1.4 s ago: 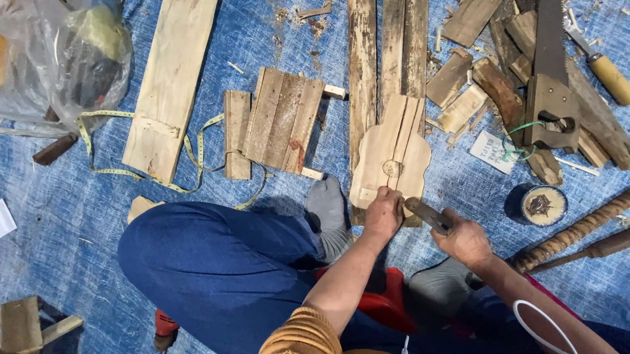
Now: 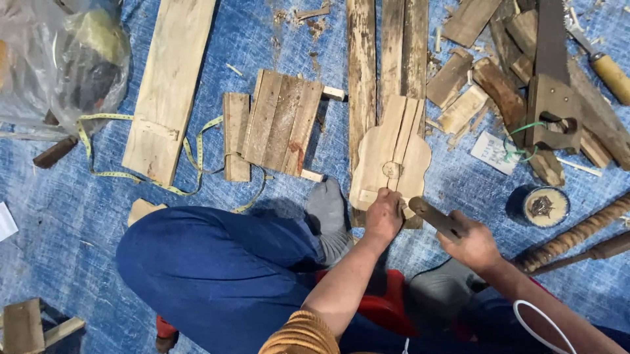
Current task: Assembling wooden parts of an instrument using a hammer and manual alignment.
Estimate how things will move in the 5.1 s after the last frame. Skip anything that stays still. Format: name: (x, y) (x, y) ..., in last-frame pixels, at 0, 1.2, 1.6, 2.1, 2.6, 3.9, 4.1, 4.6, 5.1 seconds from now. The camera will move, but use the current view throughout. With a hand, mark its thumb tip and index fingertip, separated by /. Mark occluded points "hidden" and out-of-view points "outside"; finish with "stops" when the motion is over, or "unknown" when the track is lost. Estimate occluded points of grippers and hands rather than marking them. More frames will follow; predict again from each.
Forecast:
claw hammer with dark handle: (453, 230) (455, 231) (460, 232) (452, 230) (447, 230) (477, 203) (467, 204) (474, 213) (474, 213)
right hand: (438, 229)/(449, 226) (443, 234)/(450, 230) (447, 232)/(455, 233) (442, 226)/(452, 228) (439, 231)/(447, 224) (459, 199)/(476, 197) (454, 199)/(465, 197) (409, 199)/(415, 207) (407, 202)/(407, 212)

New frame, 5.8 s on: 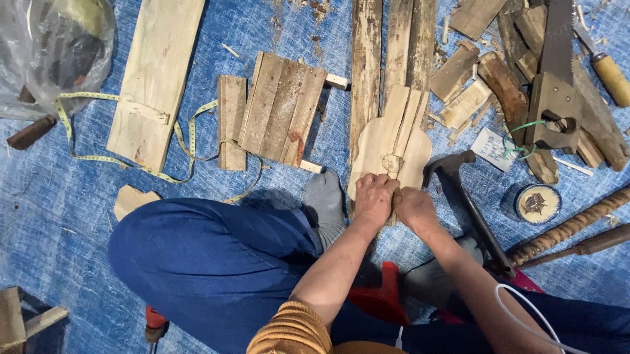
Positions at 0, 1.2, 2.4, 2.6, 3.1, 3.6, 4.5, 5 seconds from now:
claw hammer with dark handle: (470, 206) (470, 206) (449, 231) (443, 230) (439, 228) (441, 231) (454, 236) (451, 233)
right hand: (397, 198)/(399, 201) (404, 198)/(406, 199) (438, 229)/(448, 221) (433, 229)/(440, 218) (431, 230)/(437, 218) (432, 234)/(438, 217) (450, 233)/(452, 233) (440, 237)/(447, 223)

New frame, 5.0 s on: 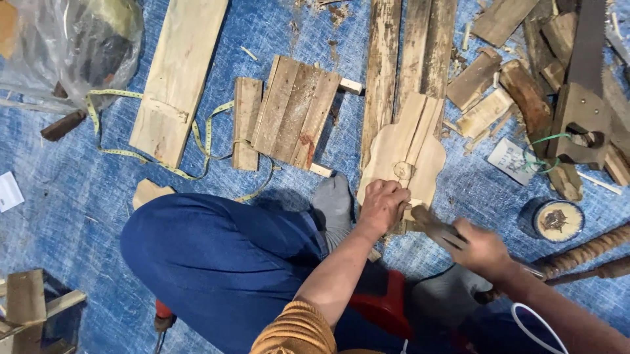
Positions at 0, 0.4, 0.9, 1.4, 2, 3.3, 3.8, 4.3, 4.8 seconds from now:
claw hammer with dark handle: (460, 241) (463, 240) (456, 239) (463, 234) (461, 236) (462, 226) (468, 228) (465, 234) (459, 232)
right hand: (448, 244)/(456, 230) (438, 237)/(453, 226) (444, 240)/(451, 228) (447, 237)/(459, 223) (448, 229)/(462, 228) (448, 234)/(455, 218) (463, 228)/(463, 232) (462, 238)/(467, 242) (444, 239)/(451, 220)

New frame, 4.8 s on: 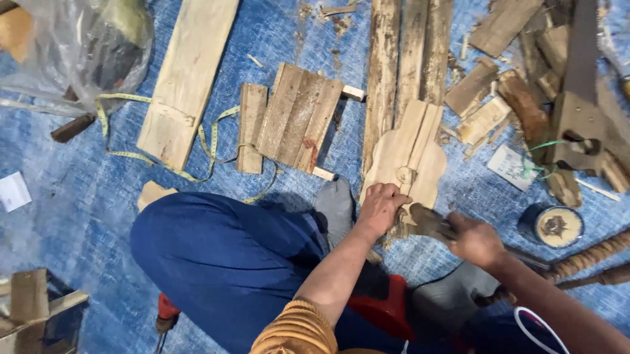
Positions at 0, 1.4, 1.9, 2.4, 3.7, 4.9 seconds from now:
claw hammer with dark handle: (458, 235) (459, 231) (504, 209) stops
left hand: (408, 211)/(406, 201) (403, 207)/(405, 200) (366, 164)/(369, 158) (371, 175)/(367, 173) (379, 205)/(378, 192) (375, 199)/(374, 191)
right hand: (444, 242)/(450, 223) (450, 228)/(455, 224) (492, 196)/(505, 196) (426, 189)/(438, 185) (421, 198)/(436, 185) (410, 201)/(435, 184)

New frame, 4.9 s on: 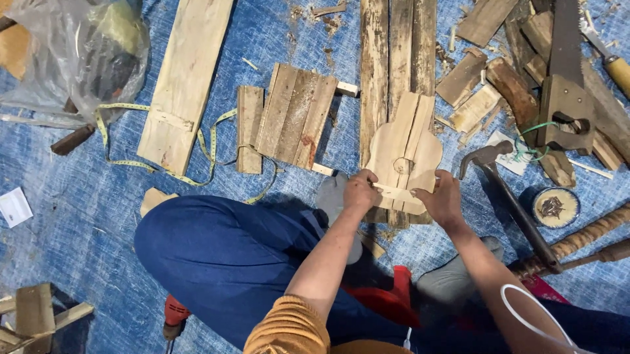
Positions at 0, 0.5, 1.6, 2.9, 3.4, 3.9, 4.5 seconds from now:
claw hammer with dark handle: (506, 200) (506, 200) (506, 200) (488, 220) (449, 240) (446, 246) (448, 250)
left hand: (377, 191)/(376, 184) (383, 189)/(379, 182) (399, 197)/(400, 190) (397, 194)/(392, 186) (391, 200)/(394, 190) (394, 198)/(392, 191) (392, 195)/(394, 190)
right hand: (412, 190)/(436, 173) (413, 186)/(437, 170) (412, 191)/(435, 172) (474, 217)/(490, 208) (436, 243)/(448, 225) (428, 246)/(441, 230) (436, 250)/(431, 237)

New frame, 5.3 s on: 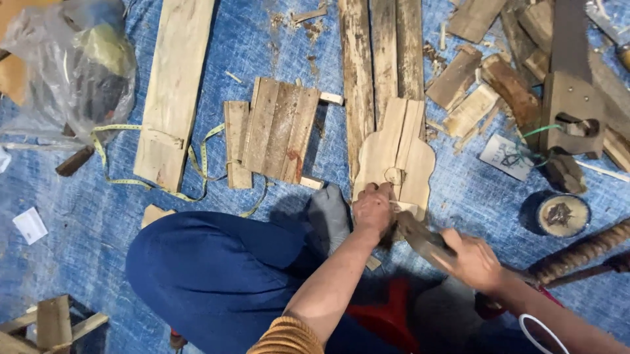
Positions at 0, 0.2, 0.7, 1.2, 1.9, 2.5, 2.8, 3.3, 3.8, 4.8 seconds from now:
claw hammer with dark handle: (450, 252) (452, 242) (456, 257) (453, 245) (456, 260) (458, 255) (460, 244) (466, 242) (462, 237) (466, 230)
left hand: (390, 208)/(388, 201) (389, 202)/(387, 198) (393, 202)/(389, 194) (390, 204)/(387, 199) (392, 205)/(388, 201) (392, 208)/(388, 202) (388, 199)/(386, 197) (391, 204)/(388, 196) (368, 203)/(370, 195) (379, 196)/(375, 189)
right hand: (435, 252)/(427, 240) (429, 248)/(444, 232) (432, 256)/(443, 241) (434, 248)/(447, 230) (429, 267)/(449, 250) (436, 255)/(441, 230) (445, 252)/(455, 232) (453, 244)/(462, 234) (452, 242)/(460, 232) (455, 238)/(462, 222)

